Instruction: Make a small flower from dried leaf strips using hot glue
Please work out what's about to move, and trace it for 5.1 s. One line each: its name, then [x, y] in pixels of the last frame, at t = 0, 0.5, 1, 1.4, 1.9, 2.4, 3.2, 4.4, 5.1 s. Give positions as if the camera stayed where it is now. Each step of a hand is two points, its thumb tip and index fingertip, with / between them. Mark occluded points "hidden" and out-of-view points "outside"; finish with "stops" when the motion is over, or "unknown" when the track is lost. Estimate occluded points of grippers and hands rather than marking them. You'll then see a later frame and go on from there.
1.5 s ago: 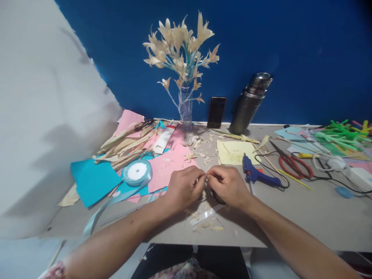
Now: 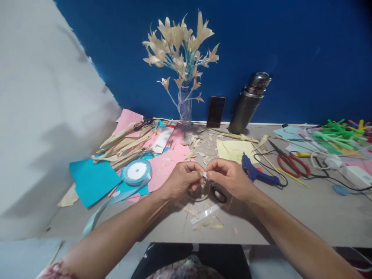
left hand: [205, 176]/[203, 177] [204, 168]/[199, 173] [202, 171]/[201, 177] [202, 175]/[201, 179] [203, 167]/[202, 175] [202, 167]/[201, 170] [195, 162]/[192, 171] [201, 180]/[197, 181] [206, 183]/[203, 187]
right hand: [207, 175]/[208, 175] [214, 165]/[210, 166] [210, 171]/[205, 174] [210, 173]/[209, 180] [208, 171]/[206, 171] [209, 171]/[211, 175] [207, 172]/[207, 177] [212, 176]/[205, 177] [211, 179]/[207, 183]

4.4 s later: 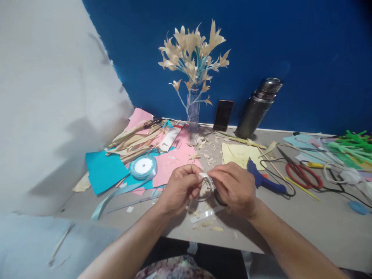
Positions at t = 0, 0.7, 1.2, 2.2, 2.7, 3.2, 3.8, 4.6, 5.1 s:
small dried-leaf flower: [205, 177] [207, 181] [207, 183] [207, 183] [208, 185] [206, 185] stops
left hand: [204, 179]/[200, 179] [208, 182]/[205, 187] [205, 183]/[203, 187] [205, 184]/[205, 187] [206, 184]/[206, 189] [206, 182]/[205, 191] [205, 181]/[204, 189] stops
right hand: [214, 177]/[207, 176] [214, 179]/[209, 183] [211, 180]/[207, 184] [212, 181]/[207, 185] [212, 182]/[211, 188] [211, 180]/[208, 187] [210, 179]/[204, 184] [209, 183]/[203, 187] [209, 183]/[203, 187]

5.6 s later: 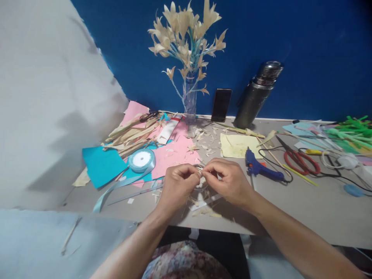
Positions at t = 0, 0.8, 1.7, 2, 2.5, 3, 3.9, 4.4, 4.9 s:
left hand: [199, 176]/[200, 181] [202, 177]/[201, 183] [200, 175]/[200, 180] [199, 177]/[198, 180] [197, 176]/[198, 177] [203, 172]/[201, 173] [199, 177]/[199, 180] [195, 168]/[195, 171] [193, 179]/[193, 184]
right hand: [206, 173]/[205, 180] [208, 175]/[206, 183] [205, 172]/[205, 180] [205, 173]/[203, 179] [205, 165]/[207, 174] [204, 169]/[203, 174] [199, 172]/[199, 178] [207, 164]/[209, 173] [226, 144]/[223, 151]

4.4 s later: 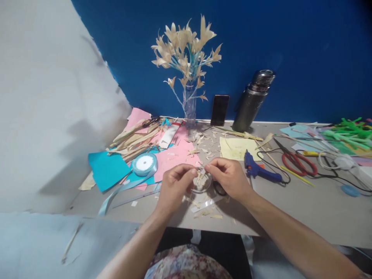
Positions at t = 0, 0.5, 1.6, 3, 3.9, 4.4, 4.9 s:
small dried-leaf flower: [201, 175] [197, 179] [198, 143] [199, 149] [204, 151] [207, 152] [206, 153]
left hand: [195, 170]/[195, 173] [194, 181]/[194, 186] [196, 150]/[192, 150] [204, 155]/[198, 158] [207, 159]/[200, 157] [207, 160]/[201, 159] [205, 159]/[198, 155]
right hand: [206, 167]/[209, 175] [224, 147]/[221, 154] [220, 146]/[219, 156] [216, 151]/[211, 156] [213, 151]/[210, 158] stops

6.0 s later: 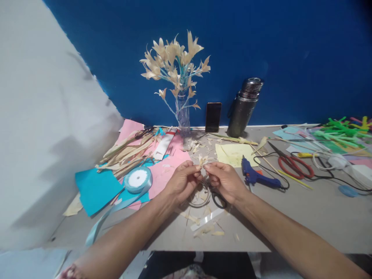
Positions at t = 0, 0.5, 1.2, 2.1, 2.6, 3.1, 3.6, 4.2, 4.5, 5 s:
small dried-leaf flower: [202, 163] [202, 161] [211, 158] [201, 160] [206, 160] [204, 162] [203, 164] [204, 167] [202, 164] [206, 172]
left hand: [203, 168]/[191, 170] [198, 166]/[192, 169] [205, 168]/[205, 163] [200, 169]/[201, 174] [202, 174]/[209, 170] [207, 170]/[203, 171] [207, 171]/[207, 181] [204, 171]/[198, 172] [207, 172]/[197, 173] [209, 180]/[199, 178]
right hand: [205, 167]/[210, 171] [203, 167]/[202, 170] [211, 161]/[213, 168] [206, 169]/[200, 171] [208, 167]/[204, 167] [208, 167]/[205, 175] [208, 168]/[208, 179] [205, 177]/[203, 179] [206, 176]/[203, 173] [202, 179]/[204, 178]

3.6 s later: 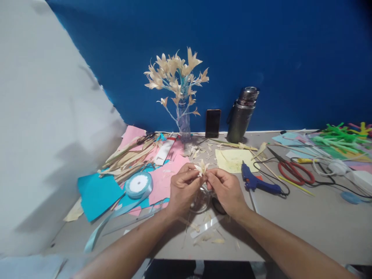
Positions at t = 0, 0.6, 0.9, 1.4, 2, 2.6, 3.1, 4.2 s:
small dried-leaf flower: [202, 169] [204, 172] [201, 170] [206, 177] [209, 173] [193, 163] [187, 156] [184, 157]
left hand: [207, 176]/[206, 186] [203, 176]/[198, 178] [206, 178]/[197, 178] [209, 186]/[199, 183] [207, 177]/[206, 184] [195, 169]/[194, 172] [188, 161]/[186, 167] [186, 165]/[184, 165]
right hand: [207, 173]/[207, 184] [204, 182]/[203, 185] [205, 182]/[203, 179] [201, 185]/[204, 183] [204, 178]/[204, 179] [211, 173]/[207, 172] [212, 172]/[209, 174] [275, 214]/[271, 210]

